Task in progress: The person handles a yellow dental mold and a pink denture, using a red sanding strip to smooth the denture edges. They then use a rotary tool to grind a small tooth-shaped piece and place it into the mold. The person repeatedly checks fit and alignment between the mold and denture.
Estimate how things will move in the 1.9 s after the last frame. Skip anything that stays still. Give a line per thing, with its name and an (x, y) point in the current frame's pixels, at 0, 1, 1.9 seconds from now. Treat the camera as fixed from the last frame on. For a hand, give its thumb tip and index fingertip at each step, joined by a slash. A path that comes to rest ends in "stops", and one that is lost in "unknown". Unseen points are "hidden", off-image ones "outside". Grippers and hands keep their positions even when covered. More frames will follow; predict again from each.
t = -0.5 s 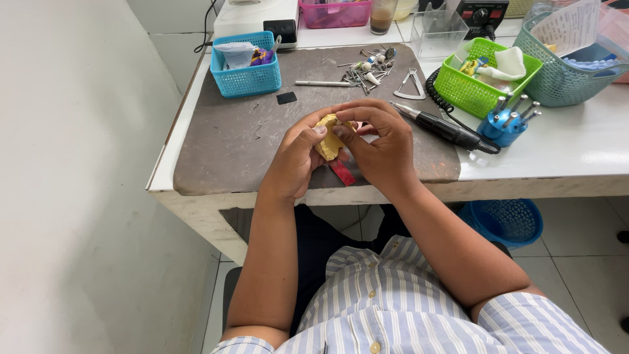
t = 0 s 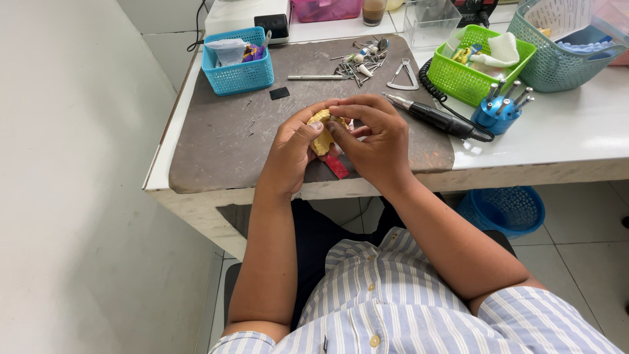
yellow dental mold: (321, 133) (317, 142) (282, 117)
left hand: (316, 123)/(337, 104) (335, 137)/(336, 122) (286, 103)/(290, 91)
right hand: (331, 123)/(332, 109) (358, 138)/(357, 106) (358, 118)/(361, 102)

